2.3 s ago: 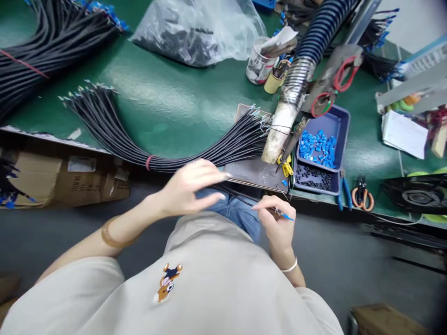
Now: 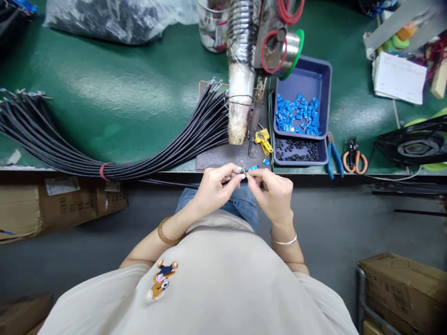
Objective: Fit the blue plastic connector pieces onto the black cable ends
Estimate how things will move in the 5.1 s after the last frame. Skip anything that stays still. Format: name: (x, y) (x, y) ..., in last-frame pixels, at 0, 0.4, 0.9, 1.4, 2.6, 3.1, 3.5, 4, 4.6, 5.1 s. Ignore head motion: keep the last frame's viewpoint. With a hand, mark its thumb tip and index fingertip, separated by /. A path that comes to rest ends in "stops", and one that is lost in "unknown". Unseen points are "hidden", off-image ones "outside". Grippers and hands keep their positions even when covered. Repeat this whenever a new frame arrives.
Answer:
blue plastic connector: (254, 168) (251, 169) (249, 166) (249, 159) (251, 155) (252, 154) (252, 154) (252, 155) (251, 155) (252, 161)
left hand: (245, 178)/(241, 182) (244, 175)/(239, 176) (245, 168)/(241, 172) (247, 161)/(244, 163) (247, 158)/(247, 162) (246, 157)/(246, 161) (246, 155)/(244, 162) (246, 157)/(246, 161) (247, 158)/(246, 162) (248, 165)/(243, 169)
right hand: (250, 177)/(247, 179) (264, 166)/(263, 166) (276, 166)/(277, 154) (253, 169)/(254, 172) (255, 163)/(256, 166) (254, 162)/(254, 163) (254, 161)/(254, 164) (255, 164)/(256, 166) (254, 162)/(252, 162) (256, 169)/(256, 167)

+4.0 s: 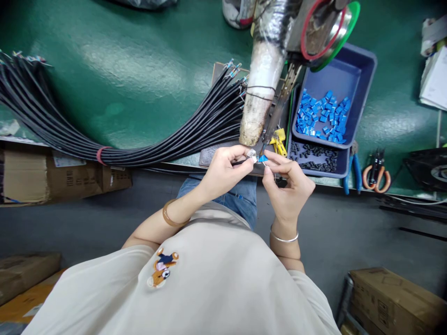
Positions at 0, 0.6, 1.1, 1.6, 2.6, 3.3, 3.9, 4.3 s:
blue plastic connector: (263, 159) (263, 159) (263, 166) (265, 172) (262, 160) (262, 163) (260, 178) (257, 183)
thin silver wire: hidden hidden hidden hidden (267, 170) (264, 172) (288, 156) (340, 157)
left hand: (256, 160)/(256, 164) (258, 162)/(256, 165) (257, 169)/(251, 173) (253, 175)/(253, 178) (257, 162)/(253, 165) (258, 163)/(254, 167) (233, 161)/(236, 160) (241, 181)/(243, 180)
right hand: (265, 169)/(266, 172) (265, 168)/(263, 168) (266, 175)/(267, 174) (271, 177)/(270, 172) (264, 173)/(265, 174) (263, 178)/(265, 180) (297, 177)/(299, 182) (360, 185)/(347, 187)

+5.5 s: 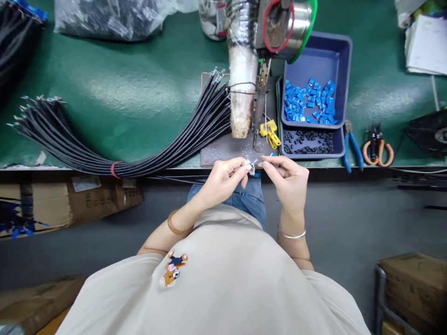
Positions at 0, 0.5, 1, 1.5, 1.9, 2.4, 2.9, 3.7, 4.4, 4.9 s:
thin silver wire: (266, 149) (263, 154) (261, 159) (259, 164) (257, 167) hidden hidden (252, 164) hidden hidden
left hand: (252, 166)/(246, 182) (255, 172)/(246, 185) (257, 177)/(248, 181) (236, 164)/(234, 173) (250, 169)/(245, 172) (253, 172)/(252, 172) (257, 173)/(257, 173) (250, 172)/(248, 175) (250, 168)/(250, 171) (251, 171)/(254, 171)
right hand: (263, 163)/(261, 159) (255, 170)/(253, 168) (258, 171)/(257, 174) (245, 172)/(241, 169) (260, 168)/(258, 169) (262, 168)/(259, 169) (265, 170)/(263, 173) (259, 170)/(251, 164) (261, 163)/(260, 164) (259, 163)/(259, 166)

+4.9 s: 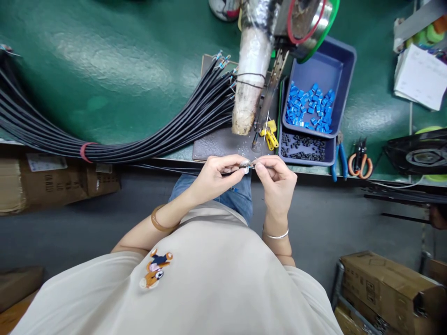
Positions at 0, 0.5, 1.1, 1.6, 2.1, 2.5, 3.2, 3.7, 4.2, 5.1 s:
black cable: (190, 173) (190, 173) (187, 176) (193, 175) (162, 180) (170, 180) (187, 175) (188, 174) stops
blue plastic connector: hidden hidden hidden hidden hidden (311, 122) (266, 155) (251, 160) (252, 160) (253, 153)
thin silver wire: hidden hidden (254, 173) (279, 160) (325, 112) hidden hidden hidden hidden (257, 161)
left hand: (247, 171)/(250, 171) (246, 175)/(250, 173) (248, 178)/(243, 183) (249, 182)/(252, 183) (209, 164)/(215, 174) (226, 170)/(229, 162) (249, 166)/(243, 165) (250, 173)/(247, 171) (248, 169)/(243, 170) (249, 159)/(245, 164)
right hand: (256, 164)/(255, 167) (256, 165)/(255, 170) (257, 172)/(257, 168) (286, 176)/(285, 174) (323, 125)/(327, 125) (309, 123)/(317, 121) (267, 160)/(268, 163) (254, 168)/(253, 168) (252, 170)/(251, 168) (258, 166)/(259, 169)

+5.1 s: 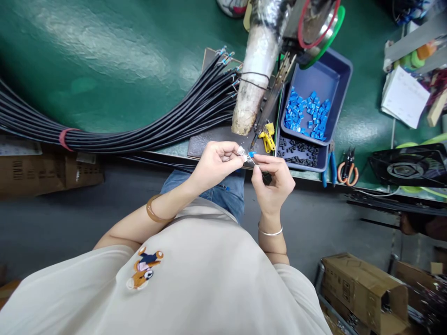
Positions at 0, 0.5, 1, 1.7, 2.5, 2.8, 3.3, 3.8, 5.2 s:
blue plastic connector: (251, 154) (251, 151) (252, 148) (253, 149) (254, 149) (252, 151) (250, 159) (248, 166) (253, 150)
left hand: (247, 160)/(243, 165) (247, 157)/(242, 161) (248, 154)/(247, 157) (247, 153)/(244, 156) (245, 153)/(241, 157) (246, 156)/(239, 159) (243, 173)/(240, 176) (241, 170)/(241, 176) (247, 153)/(245, 158)

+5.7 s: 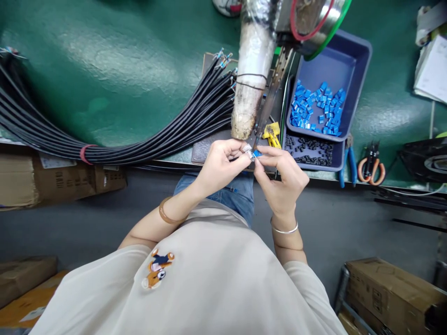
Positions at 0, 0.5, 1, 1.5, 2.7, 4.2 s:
black cable: (191, 170) (191, 170) (191, 172) (190, 176) (186, 185) (184, 179)
blue plastic connector: (256, 154) (255, 156) (255, 158) (256, 160) (258, 169) (256, 164)
left hand: (249, 156)/(244, 163) (249, 158)/(242, 165) (250, 159)/(243, 166) (253, 165)/(248, 169) (250, 179)/(243, 180) (251, 168)/(246, 172)
right hand: (259, 163)/(257, 166) (258, 165)/(257, 170) (258, 168)/(259, 174) (262, 167)/(260, 172) (269, 176)/(269, 175) (267, 174)/(270, 173)

